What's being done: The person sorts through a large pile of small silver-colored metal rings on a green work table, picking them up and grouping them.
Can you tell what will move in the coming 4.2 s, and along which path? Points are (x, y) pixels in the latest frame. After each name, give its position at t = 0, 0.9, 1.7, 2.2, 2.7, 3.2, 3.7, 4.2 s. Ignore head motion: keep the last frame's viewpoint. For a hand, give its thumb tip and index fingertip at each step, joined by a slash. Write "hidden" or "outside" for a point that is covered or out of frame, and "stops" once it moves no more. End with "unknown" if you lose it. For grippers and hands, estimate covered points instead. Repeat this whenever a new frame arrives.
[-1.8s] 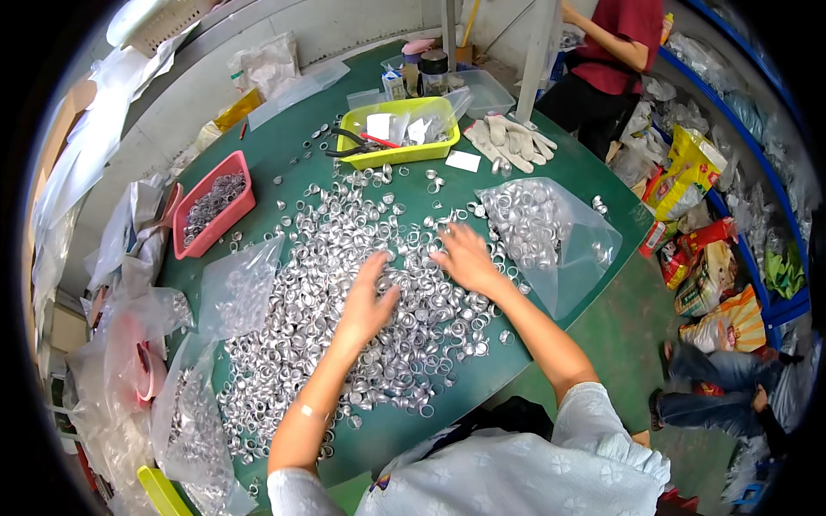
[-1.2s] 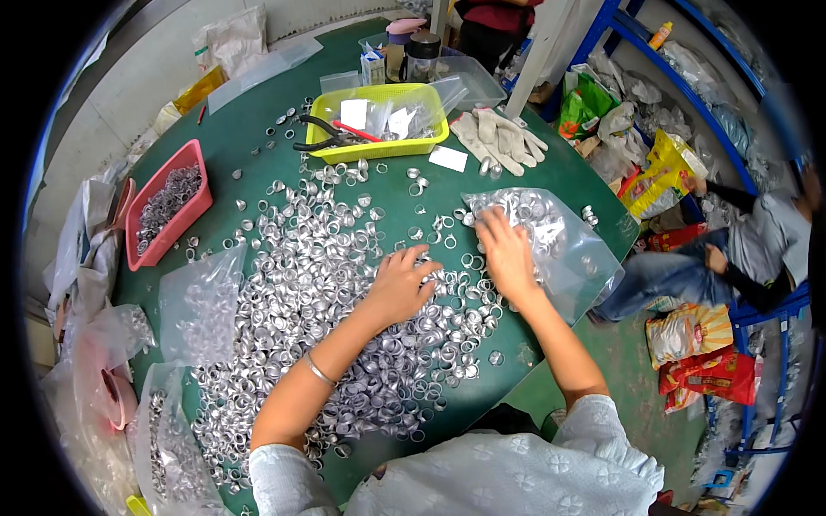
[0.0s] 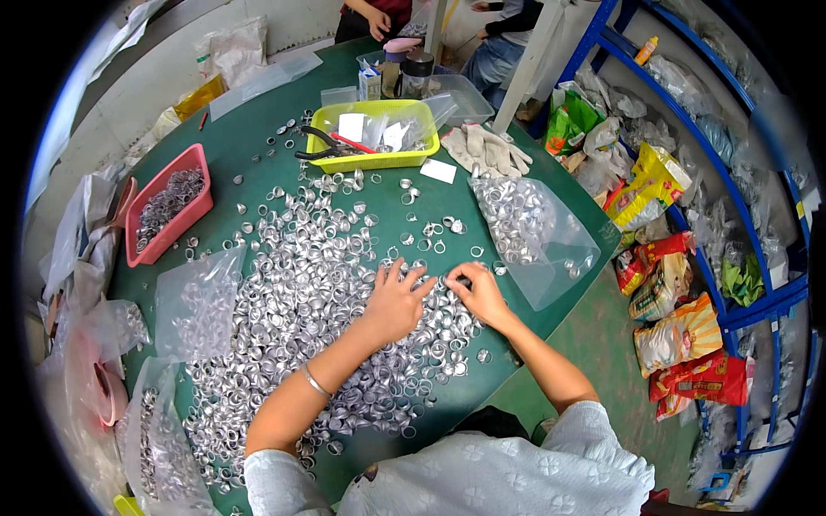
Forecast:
handful of silver rings: hidden hidden hidden (421, 379) (404, 369) (395, 358) (387, 383) (369, 381)
left hand: (415, 303)/(434, 281) (417, 351)/(427, 331) (409, 348)/(426, 338) (424, 356)/(425, 336) (387, 346)/(404, 335) (382, 351)/(389, 331) (374, 362)/(388, 363) (355, 366)/(368, 346)
right hand: (451, 285)/(455, 281) (442, 305)/(436, 304) (412, 272)/(415, 266) (406, 266)/(412, 264) (390, 308)/(383, 303) (392, 330)/(388, 324) (360, 291)/(356, 284) (343, 300)/(334, 298)

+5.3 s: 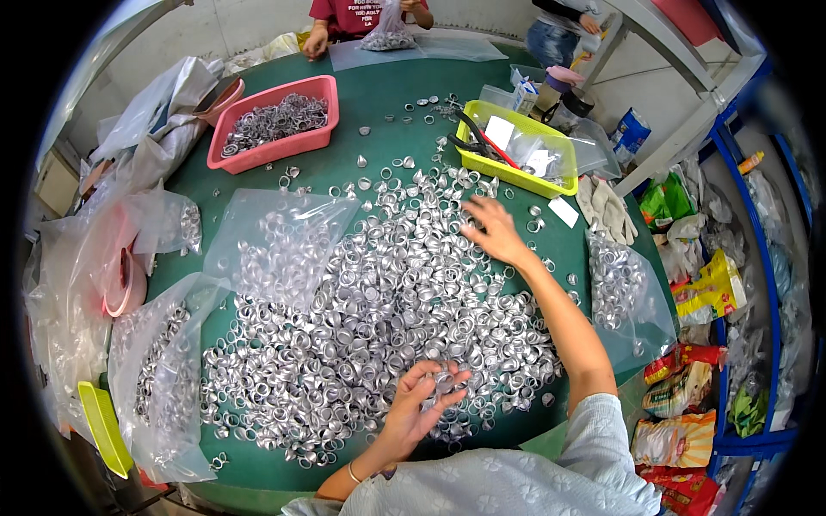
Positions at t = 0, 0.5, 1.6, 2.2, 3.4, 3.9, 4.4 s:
left hand: (431, 382)/(441, 372) (424, 380)/(438, 367) (435, 390)/(440, 375) (411, 386)/(427, 373) (429, 392)/(441, 379) (424, 391)/(436, 378) (425, 386)/(436, 377)
right hand: (464, 231)/(464, 206) (463, 208)/(460, 192) (452, 191)/(452, 193) (424, 177)/(420, 170) (476, 224)/(471, 220) (484, 223)/(483, 223) (448, 178)/(444, 176)

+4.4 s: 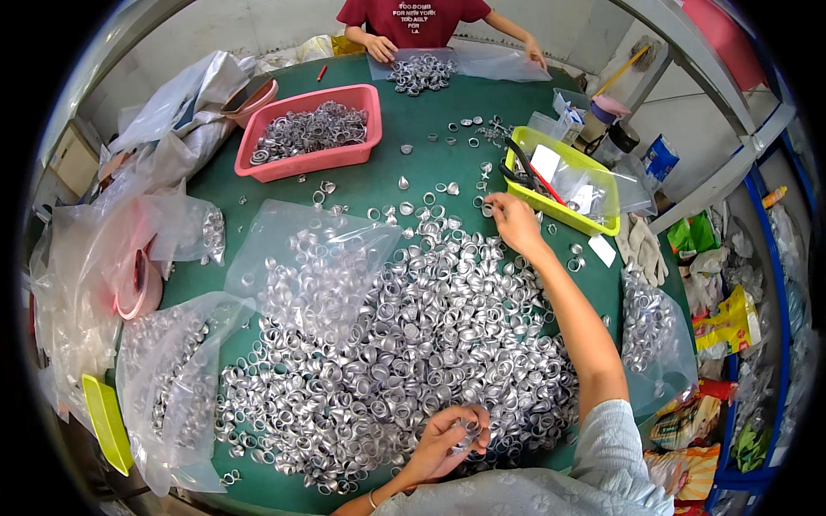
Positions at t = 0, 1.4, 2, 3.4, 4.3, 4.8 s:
handful of silver rings: (466, 433) (485, 439) (482, 439) (488, 440) (486, 440) (476, 435)
left hand: (461, 428)/(473, 419) (484, 443)/(497, 428) (484, 441)/(498, 425) (486, 442)/(499, 429) (487, 439)/(498, 428) (467, 417)/(488, 408)
right hand: (493, 208)/(489, 205) (494, 200)/(490, 207) (440, 220)/(440, 215) (468, 230)/(469, 227) (498, 232)/(486, 238) (504, 426)/(501, 420)

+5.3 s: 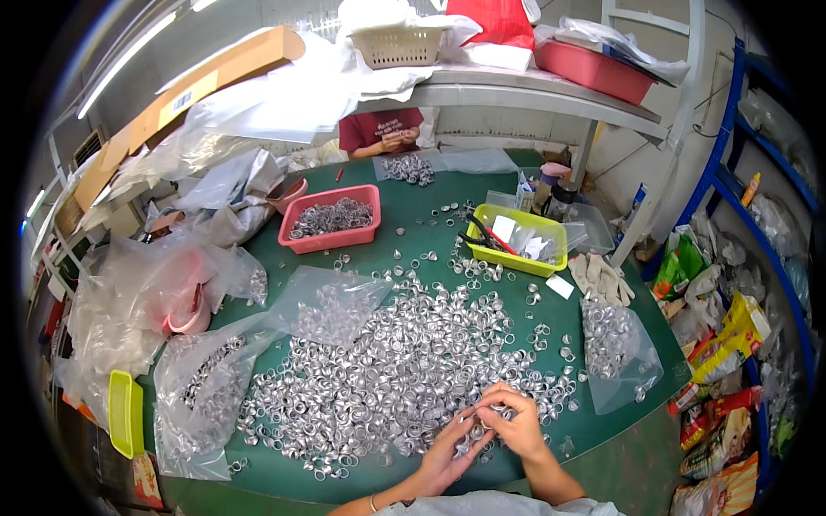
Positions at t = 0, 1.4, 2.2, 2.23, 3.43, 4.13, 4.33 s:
handful of silver rings: (470, 435) (426, 440) (412, 432) (409, 426) hidden hidden hidden
left hand: (468, 421)/(474, 411) (410, 417)/(422, 406) (396, 413)/(407, 404) (386, 408)/(396, 399) (179, 368)/(181, 361) (401, 367)/(399, 341) (382, 338)/(382, 316)
right hand: (478, 413)/(478, 407) (450, 430)/(432, 421) (424, 430)/(415, 415) (425, 429)/(416, 416) (444, 435)/(440, 433) (421, 329)/(421, 311) (412, 333)/(407, 313)

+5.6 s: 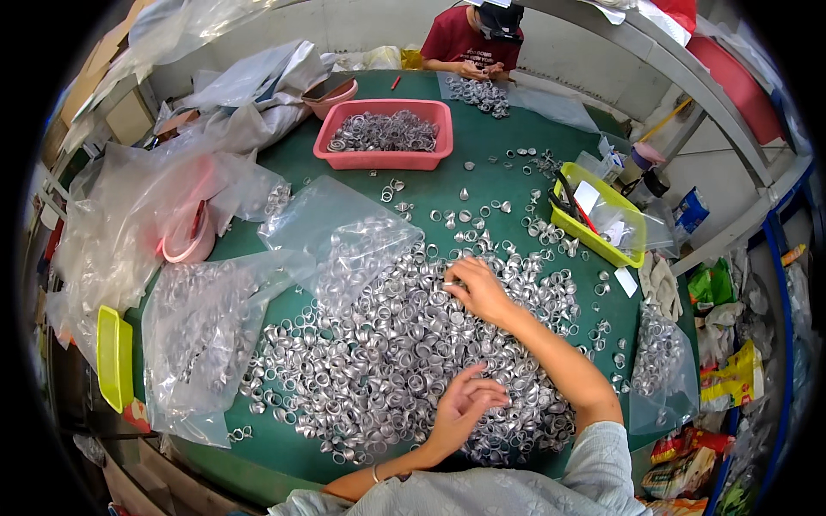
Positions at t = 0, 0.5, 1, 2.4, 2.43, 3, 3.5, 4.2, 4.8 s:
small bunch of silver rings: hidden hidden hidden hidden hidden hidden hidden (456, 400) (471, 412)
left hand: (483, 397)/(482, 367) (488, 406)/(502, 400) (494, 412)/(506, 401) (468, 389)/(467, 357) (468, 389)/(465, 356) (475, 395)/(474, 366) (459, 382)/(462, 357) (451, 383)/(464, 361) (468, 394)/(486, 379)
right hand: (446, 293)/(451, 284) (450, 265)/(448, 254) (432, 284)/(428, 272) (474, 332)/(468, 313) (474, 333)/(468, 314) (470, 307)/(472, 294) (471, 326)/(466, 308) (460, 341)/(454, 338) (449, 326)/(445, 308)

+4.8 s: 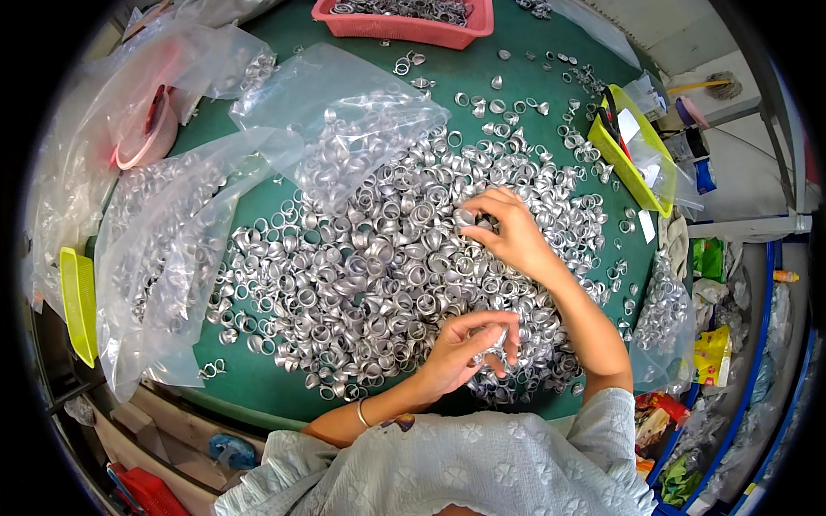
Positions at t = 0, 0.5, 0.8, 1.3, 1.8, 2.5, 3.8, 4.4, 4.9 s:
small bunch of silver rings: (493, 348) (487, 351) (486, 340) (485, 328) (484, 342) (484, 345) (462, 337) stops
left hand: (493, 326)/(512, 309) (494, 324)/(497, 341) (484, 316)/(503, 286) (494, 323)/(500, 316) (485, 311)/(502, 317) (486, 320)/(506, 335) (454, 304)/(470, 322) (455, 307)/(470, 323) (462, 307)/(475, 312)
right hand: (469, 234)/(468, 211) (453, 236)/(451, 223) (490, 233)/(487, 224) (449, 236)/(453, 234) (522, 244)/(509, 244) (501, 170)/(504, 159) (497, 206)/(494, 182) (548, 195)/(548, 182) (582, 209)/(588, 216)

